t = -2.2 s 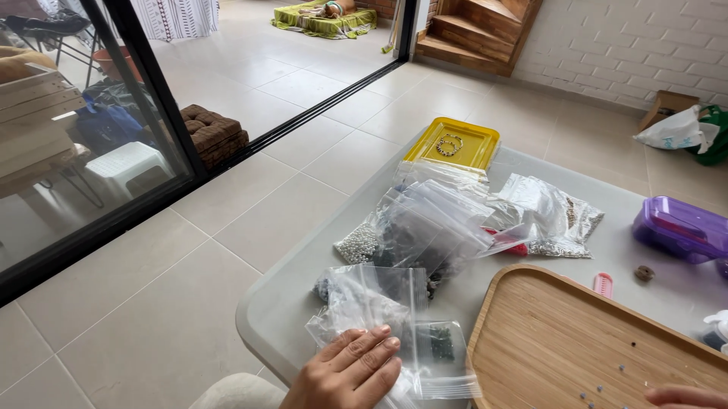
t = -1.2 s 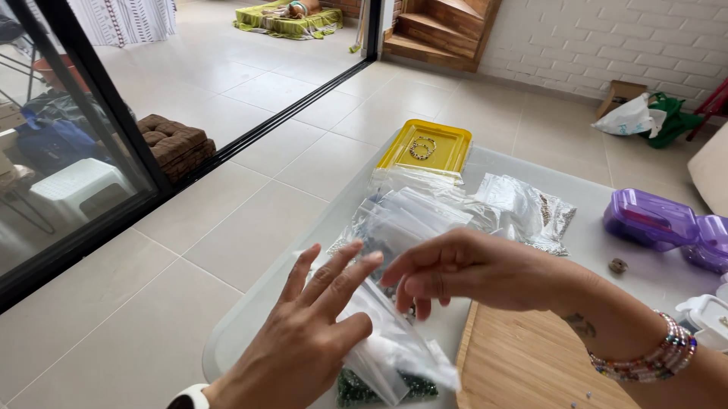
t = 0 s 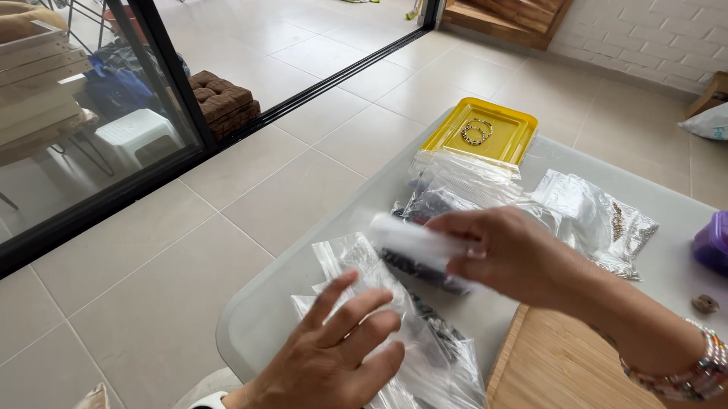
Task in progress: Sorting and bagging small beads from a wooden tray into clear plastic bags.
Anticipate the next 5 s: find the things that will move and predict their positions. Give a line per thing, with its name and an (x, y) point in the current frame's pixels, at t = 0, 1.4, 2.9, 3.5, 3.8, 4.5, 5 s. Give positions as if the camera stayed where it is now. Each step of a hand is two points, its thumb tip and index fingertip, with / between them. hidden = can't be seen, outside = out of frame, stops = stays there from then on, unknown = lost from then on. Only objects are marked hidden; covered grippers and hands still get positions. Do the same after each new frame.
clear zip bag of blue beads: hidden hidden (447, 202) (490, 172) (482, 181) outside outside
clear zip bag of dark brown beads: hidden hidden hidden (495, 149) (491, 186) stops
stack of clear zip bags of assorted beads: (392, 335) (411, 297) (409, 293) (447, 273) (434, 275) (433, 263) (434, 257)
left hand: (393, 341)/(387, 357) (430, 331)/(429, 331) (424, 327)/(407, 343) (411, 271)/(442, 270) (414, 287)/(435, 274) (460, 340)/(485, 263) (707, 331)/(643, 320)
right hand: (448, 275)/(423, 239) (477, 206)/(486, 187) (453, 179)/(464, 175) (505, 144)/(518, 142) (499, 149)/(510, 163) outside outside

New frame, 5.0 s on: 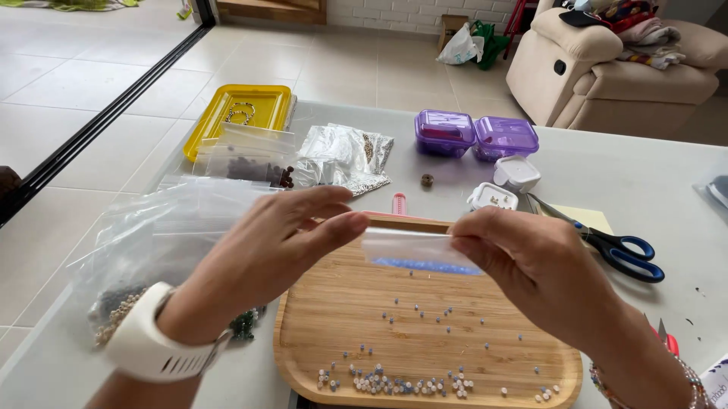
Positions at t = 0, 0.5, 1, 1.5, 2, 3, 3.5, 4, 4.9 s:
clear zip bag of blue beads: (419, 250) (409, 245) (403, 239) (372, 242) (374, 260) (382, 264) (376, 261) (369, 269) (377, 272)
left hand: (354, 218)/(340, 228) (399, 245)/(409, 231) (390, 235)/(397, 257) (386, 234)/(351, 253) (379, 227)/(376, 252) (390, 244)/(375, 271) (392, 232)/(375, 263) (378, 244)/(355, 270) (353, 262)/(363, 237)
right hand: (462, 243)/(463, 243) (450, 246)/(462, 198) (429, 235)/(418, 268) (380, 215)/(390, 255) (387, 232)/(383, 208) (383, 255)/(379, 251) (389, 250)/(370, 247) (372, 279)/(360, 259) (409, 259)/(429, 279)

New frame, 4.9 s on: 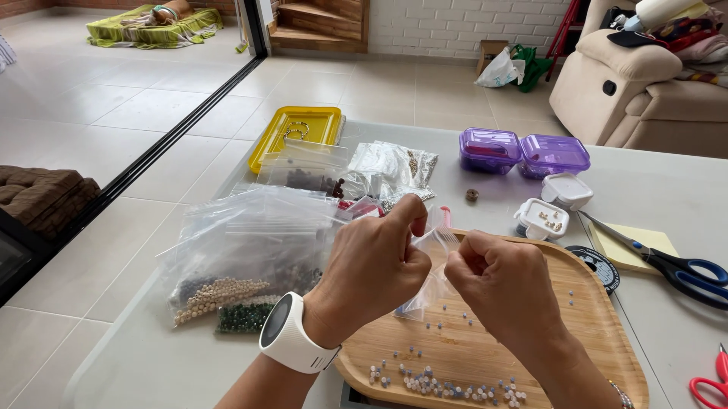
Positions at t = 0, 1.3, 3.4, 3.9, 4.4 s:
clear zip bag of blue beads: (425, 267) (446, 270) (436, 246) (436, 255) (436, 255)
left hand: (403, 256)/(414, 232) (440, 337)/(465, 208) (439, 293)/(449, 199) (425, 304)/(449, 196) (428, 294)/(442, 206)
right hand: (456, 258)/(475, 277) (427, 297)/(438, 271) unknown

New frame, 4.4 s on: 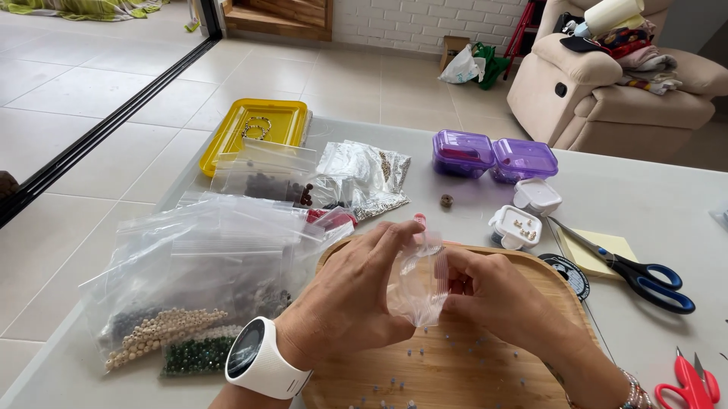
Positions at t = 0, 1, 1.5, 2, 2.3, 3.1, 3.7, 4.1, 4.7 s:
clear zip bag of blue beads: (416, 282) (426, 298) (412, 275) (419, 277) (418, 287) (431, 301) (364, 254) (424, 288) (425, 292)
left hand: (408, 324)/(423, 227) (412, 342)/(430, 245) (408, 328)/(419, 210) (416, 322)/(425, 216) (426, 327)/(432, 226) (444, 372)/(451, 227) (390, 273)/(366, 157) (392, 310)/(443, 230) (395, 317)/(443, 233)
right hand: (442, 306)/(448, 294) (448, 281)/(468, 244) (425, 330)/(436, 338) (451, 304)/(444, 303) (436, 304)/(433, 278) (449, 337)/(450, 342) (496, 324)/(474, 305) (482, 336)/(458, 311) (481, 330)/(463, 292)

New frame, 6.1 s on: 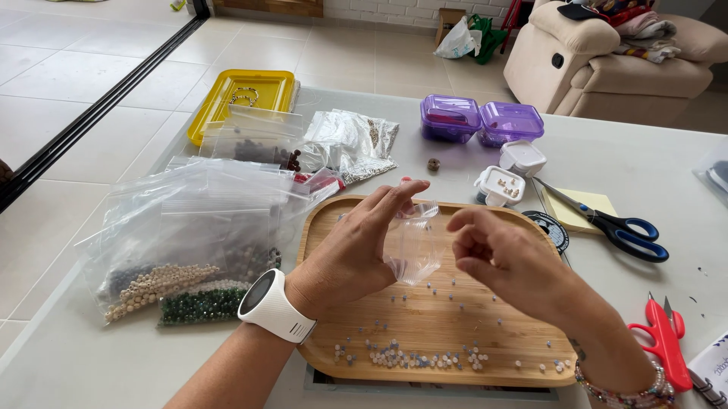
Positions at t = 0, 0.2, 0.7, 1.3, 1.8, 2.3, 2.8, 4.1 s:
left hand: (380, 271)/(428, 186) (379, 265)/(424, 182) (382, 267)/(425, 183) (381, 269)/(424, 185) (379, 262)/(419, 178) (399, 265)/(420, 174) (397, 265)/(415, 170) (410, 274)/(429, 182)
right hand: (461, 265)/(451, 236) (466, 258)/(459, 250) (462, 286)/(456, 292) (466, 249)/(457, 252) (435, 290)/(436, 292) (451, 285)/(442, 287) (455, 252)/(463, 242) (418, 283)/(408, 276)

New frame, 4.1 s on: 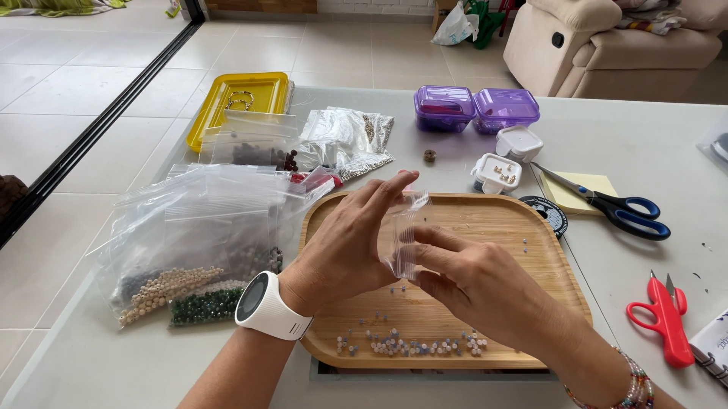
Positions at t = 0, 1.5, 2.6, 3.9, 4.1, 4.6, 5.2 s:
clear zip bag of blue beads: (400, 236) (388, 233) (379, 230) (401, 245) stops
left hand: (404, 266)/(416, 175) (390, 269)/(405, 184) (384, 258)/(393, 182) (395, 272)/(414, 201) (387, 271)/(414, 202) stops
right hand: (410, 274)/(400, 267) (428, 230)/(430, 237) (410, 268)/(409, 271) (461, 260)/(461, 258) (470, 289)/(462, 284) (459, 278)/(444, 254) (461, 281)/(455, 254)

